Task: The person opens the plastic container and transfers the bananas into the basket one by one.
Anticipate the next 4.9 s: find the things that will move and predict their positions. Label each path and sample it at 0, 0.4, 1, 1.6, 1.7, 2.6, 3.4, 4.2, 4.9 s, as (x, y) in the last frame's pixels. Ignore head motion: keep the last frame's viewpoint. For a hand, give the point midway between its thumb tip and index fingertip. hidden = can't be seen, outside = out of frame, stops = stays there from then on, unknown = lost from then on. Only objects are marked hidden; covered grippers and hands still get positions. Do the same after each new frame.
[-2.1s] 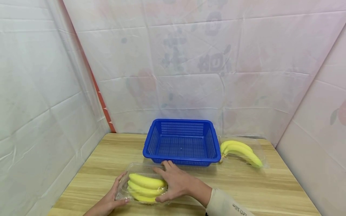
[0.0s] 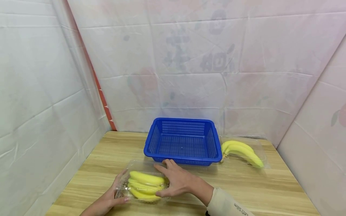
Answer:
left hand: (130, 184) (129, 184) (129, 185) (129, 186) (129, 186) (129, 187) (129, 190) stops
right hand: (156, 181) (157, 179) (156, 181) (162, 190) (163, 192) (165, 166) (173, 152) (173, 155) (152, 188)

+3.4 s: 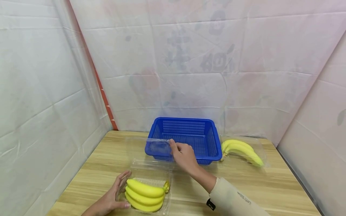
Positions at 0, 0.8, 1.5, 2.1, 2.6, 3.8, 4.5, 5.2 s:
bunch of yellow bananas: (145, 195) (145, 195) (145, 195) (145, 192) (145, 190) (146, 190) (148, 170) (158, 156)
right hand: (173, 151) (173, 154) (153, 185) (146, 197) (146, 198) (146, 197) (150, 178) (160, 163)

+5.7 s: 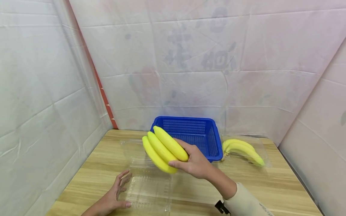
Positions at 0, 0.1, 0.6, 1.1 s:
bunch of yellow bananas: (164, 150) (168, 147) (178, 137) (184, 133)
right hand: (170, 152) (174, 149) (184, 139) (189, 135)

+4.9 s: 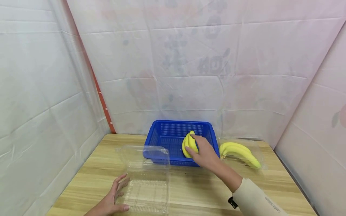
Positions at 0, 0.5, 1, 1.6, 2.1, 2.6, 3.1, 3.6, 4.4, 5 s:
clear plastic clamshell container: (144, 182) (144, 182) (144, 182) (144, 182) (143, 182) (143, 181) (140, 180) (133, 179) (121, 175) (119, 172)
left hand: (129, 190) (129, 190) (128, 191) (128, 190) (128, 190) (126, 189) (124, 185) (117, 182) (103, 177) (99, 173)
right hand: (191, 142) (173, 179) (166, 180) (165, 178) (164, 178) (163, 178) (161, 178) (154, 177) (141, 175) (137, 168)

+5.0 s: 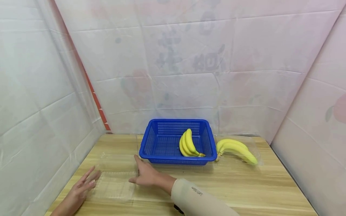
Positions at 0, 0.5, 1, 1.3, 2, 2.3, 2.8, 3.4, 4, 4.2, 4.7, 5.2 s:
clear plastic clamshell container: (115, 173) (116, 171) (116, 171) (117, 171) (118, 170) (119, 167) (120, 162) (120, 159) (117, 159) stops
left hand: (95, 175) (95, 176) (97, 176) (96, 175) (97, 173) (98, 169) (100, 164) (101, 161) (91, 164) (92, 172) (122, 183) (156, 189)
right hand: (134, 169) (134, 167) (135, 167) (135, 167) (137, 173) (137, 171) (137, 167) (137, 166) (140, 168) (143, 173) (171, 181) (202, 183)

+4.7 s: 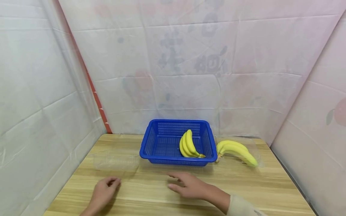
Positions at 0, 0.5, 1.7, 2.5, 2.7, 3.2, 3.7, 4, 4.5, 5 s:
clear plastic clamshell container: (238, 152) (238, 152) (238, 152) (239, 152) (239, 152) (240, 157) (240, 164) (240, 166) (240, 168) (240, 173)
bunch of yellow bananas: (237, 149) (237, 149) (237, 149) (237, 149) (237, 149) (238, 153) (238, 160) (238, 162) (238, 164) (238, 169)
left hand: (122, 183) (156, 189) (158, 187) (165, 188) (175, 188) (212, 181) (223, 166) (226, 165) (226, 167) (224, 170)
right hand: (171, 182) (202, 184) (241, 144) (249, 141) (250, 142) (252, 146) (253, 152) (255, 155) (254, 157) (255, 162)

